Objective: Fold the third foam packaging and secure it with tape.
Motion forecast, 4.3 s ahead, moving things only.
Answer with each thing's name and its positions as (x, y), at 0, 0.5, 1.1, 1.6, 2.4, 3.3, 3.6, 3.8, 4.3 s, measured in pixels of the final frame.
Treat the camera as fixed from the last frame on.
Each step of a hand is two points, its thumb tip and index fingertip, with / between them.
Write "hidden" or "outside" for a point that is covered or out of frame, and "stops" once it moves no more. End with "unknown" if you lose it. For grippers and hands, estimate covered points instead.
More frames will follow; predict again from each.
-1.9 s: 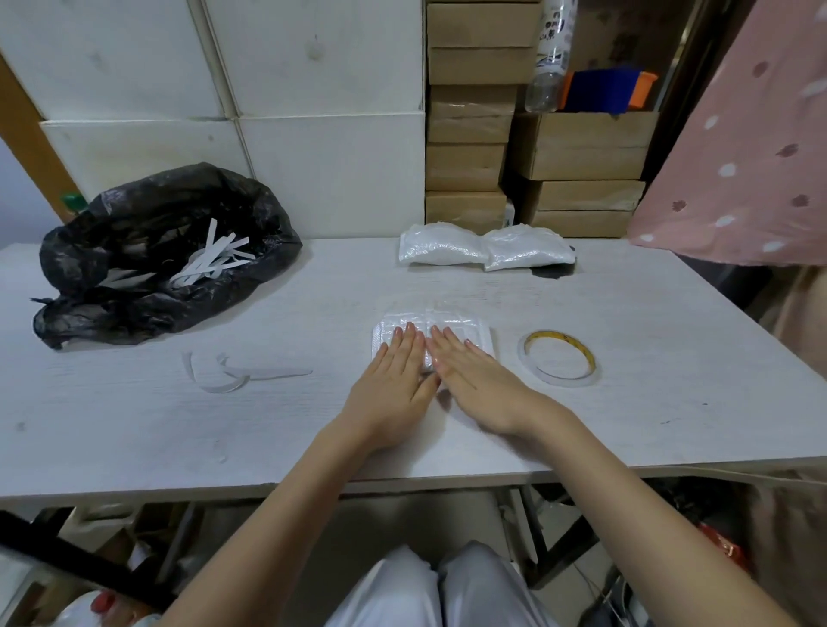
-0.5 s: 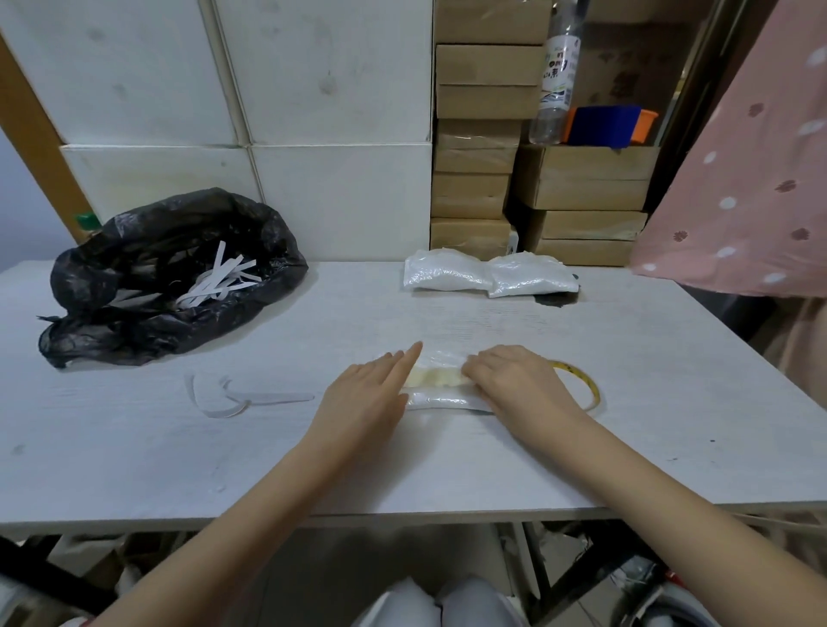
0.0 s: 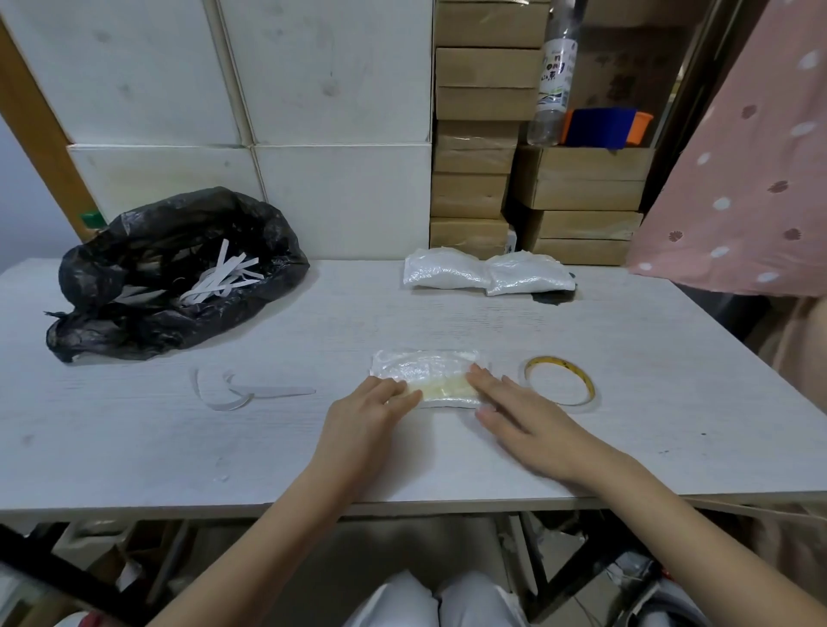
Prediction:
white foam packaging pouch: (432, 379) (428, 377) (429, 377) (440, 379) (441, 376) (415, 380) stops
roll of double-sided tape with yellow core: (560, 381) (560, 381) (560, 381) (535, 364) (489, 332) (432, 355) (443, 354) (463, 348) (469, 353)
left hand: (383, 414)/(416, 404) (388, 414)/(417, 408) (429, 375)/(415, 342) (404, 382)/(414, 365) (401, 381)/(443, 381) (396, 360)/(396, 354) (404, 364)/(402, 363) (400, 361)/(405, 360) (388, 361)/(391, 367)
right hand: (472, 410)/(459, 374) (420, 400)/(429, 346) (419, 406)/(431, 348) (534, 327)/(507, 312) (477, 352)/(487, 316) (396, 399)/(445, 319) (418, 382)/(451, 326) (433, 366)/(474, 321) (425, 363)/(489, 329)

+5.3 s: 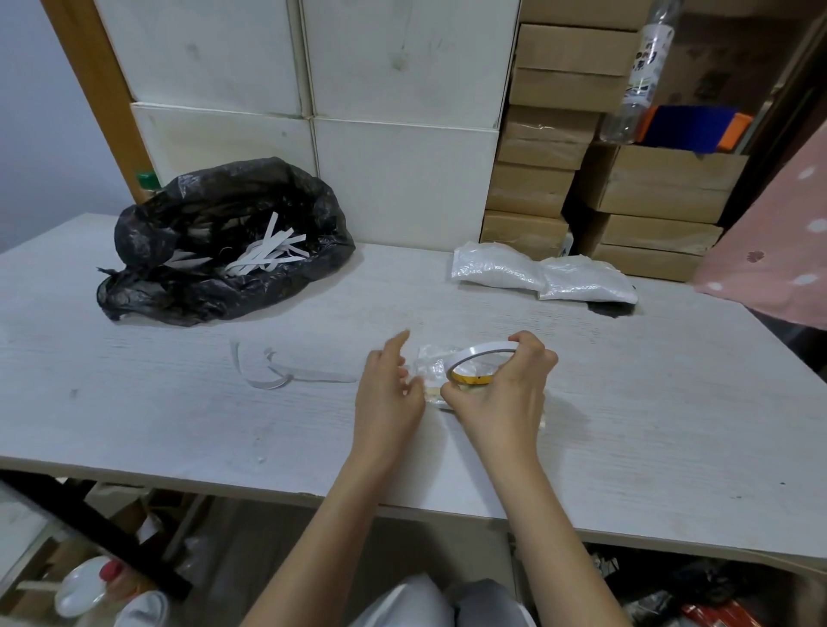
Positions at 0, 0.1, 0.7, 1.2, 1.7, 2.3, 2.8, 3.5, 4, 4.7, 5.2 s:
white foam packaging pouch: (463, 383) (463, 383) (462, 384) (471, 383) (471, 381) (480, 382) (485, 387) stops
roll of double-sided tape with yellow core: (485, 363) (486, 362) (505, 347) (535, 372) (532, 366) (562, 357) (560, 382) (565, 382) (579, 375) (580, 387) (597, 400)
left hand: (407, 377)/(404, 323) (388, 380)/(400, 348) (434, 420)/(447, 406) (428, 423)/(440, 399) (461, 417)/(466, 372) (469, 419)/(471, 388) (472, 407)/(478, 364) (459, 399)/(499, 395) (468, 406)/(512, 416) (513, 412)/(530, 383) (525, 442)/(531, 410)
right hand: (448, 385)/(507, 338) (449, 386)/(507, 336) (459, 358)/(525, 313) (483, 377)/(557, 338) (480, 368)/(554, 337) (517, 369)/(598, 328) (512, 384)/(595, 359) (511, 380)/(596, 361) (528, 383)/(599, 345) (527, 390)/(607, 367) (575, 406)/(602, 411)

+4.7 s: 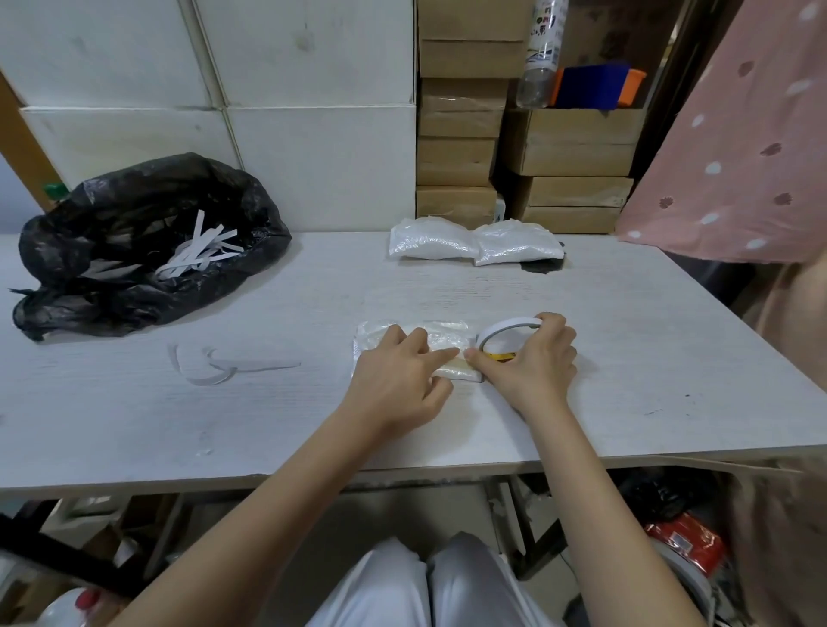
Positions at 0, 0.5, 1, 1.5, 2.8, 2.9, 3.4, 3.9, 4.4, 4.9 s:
roll of double-sided tape with yellow core: (510, 339) (524, 348) (514, 340) (510, 343) (524, 343) (523, 343) (519, 342) (529, 347) (537, 352) (537, 352)
left hand: (444, 368)/(462, 341) (462, 396)/(468, 367) (465, 390)/(468, 342) (465, 392)/(469, 353) (474, 412)/(459, 381) (482, 394)/(474, 359) (488, 379)/(479, 335) (486, 380)/(493, 322) (477, 386)/(470, 338) (463, 357)/(443, 360)
right hand: (464, 349)/(533, 317) (504, 356)/(529, 357) (503, 351)/(494, 330) (489, 350)/(482, 338) (486, 355)/(484, 360) (487, 356)/(484, 362) (494, 355)/(494, 364) (501, 350)/(491, 311) (504, 335)/(507, 339) (498, 337)/(494, 361)

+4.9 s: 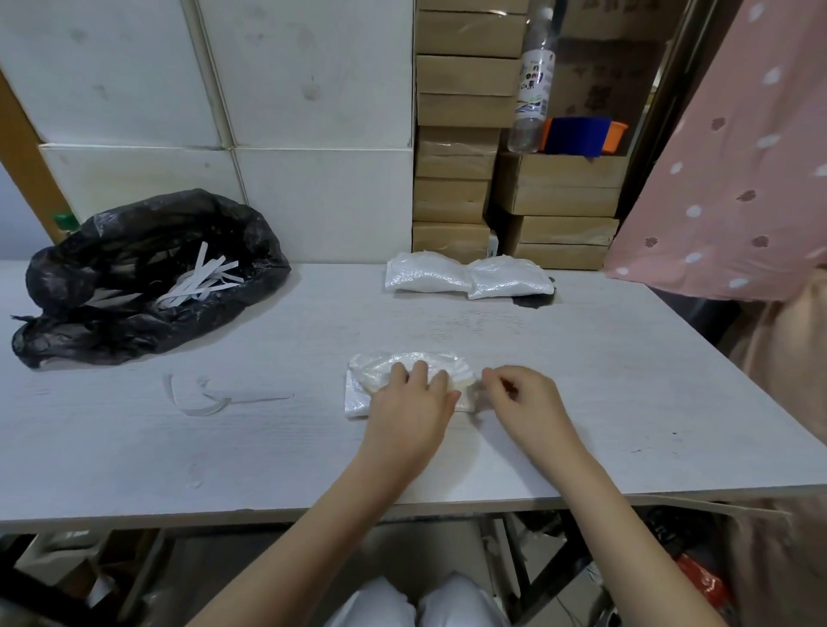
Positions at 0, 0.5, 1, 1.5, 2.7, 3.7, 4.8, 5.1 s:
white tape backing strip: hidden hidden hidden hidden hidden (441, 377) (393, 372) (370, 360)
left hand: (453, 392)/(434, 394) (450, 379)/(435, 356) (449, 365)/(446, 352) (458, 365)/(459, 362) (443, 379)/(449, 386) (436, 370)/(438, 378) (381, 335)/(383, 342) (353, 312)/(357, 318)
right hand: (488, 372)/(484, 396) (474, 372)/(469, 375) (474, 374)/(473, 367) (468, 368)/(459, 366) (460, 380)/(449, 386) (460, 375)/(453, 381) (434, 390)/(438, 388) (438, 390)/(439, 389)

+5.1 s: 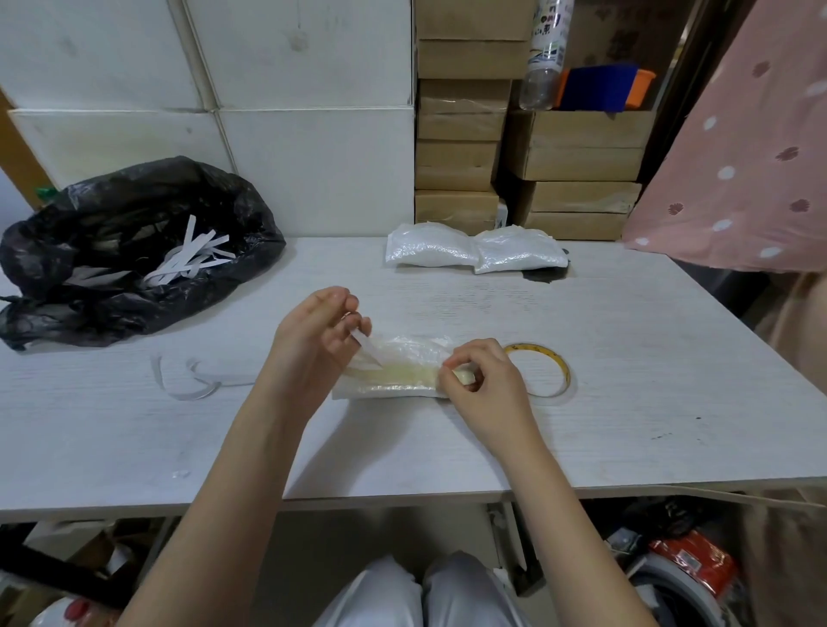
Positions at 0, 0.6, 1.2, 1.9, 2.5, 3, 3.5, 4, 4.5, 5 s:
white foam packaging pouch: (404, 368) (400, 369) (399, 368) (403, 374) (392, 367) (403, 380) (399, 373) (398, 384) (400, 394) (406, 396)
white tape backing strip: (364, 343) (228, 351) (225, 368) (221, 389) stops
left hand: (347, 289)/(350, 296) (222, 300)/(232, 281) (248, 341)/(259, 351) (370, 337)/(354, 346) (361, 366)/(343, 322) (374, 358)/(375, 359) (359, 348)/(359, 381) (330, 349)/(340, 387) (327, 362)/(332, 382) (335, 358)/(335, 377)
right hand: (441, 372)/(443, 371) (439, 359)/(442, 367) (441, 370)/(440, 347) (456, 359)/(446, 340) (434, 360)/(445, 315) (452, 358)/(455, 353) (453, 351)/(470, 382) (441, 355)/(441, 350) (447, 359)/(458, 347) (457, 365)/(495, 346)

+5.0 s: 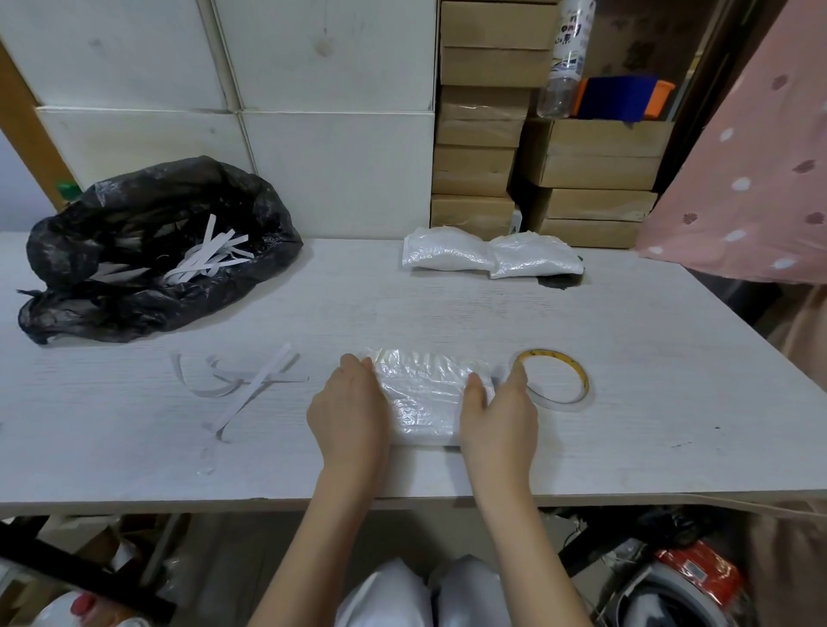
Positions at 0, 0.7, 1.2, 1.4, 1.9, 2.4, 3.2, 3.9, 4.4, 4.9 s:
white foam packaging pouch: (426, 398) (405, 404) (401, 398) (406, 400) (433, 399) (432, 404) (417, 401) (363, 283) (346, 243) (352, 254)
left hand: (356, 360)/(355, 378) (370, 367)/(360, 362) (342, 369)/(342, 356) (404, 340)/(404, 316) (424, 379)/(418, 346) (428, 387)/(421, 348) (395, 385)/(350, 393) (343, 277)/(311, 283) (316, 240)/(305, 237) (325, 254)/(319, 248)
right hand: (478, 369)/(515, 351) (405, 356)/(419, 333) (413, 378)/(428, 341) (411, 382)/(436, 336) (435, 374)/(441, 330) (431, 381)/(438, 351) (455, 390)/(491, 414) (389, 277)/(403, 285) (383, 238)/(376, 234) (391, 248)/(384, 245)

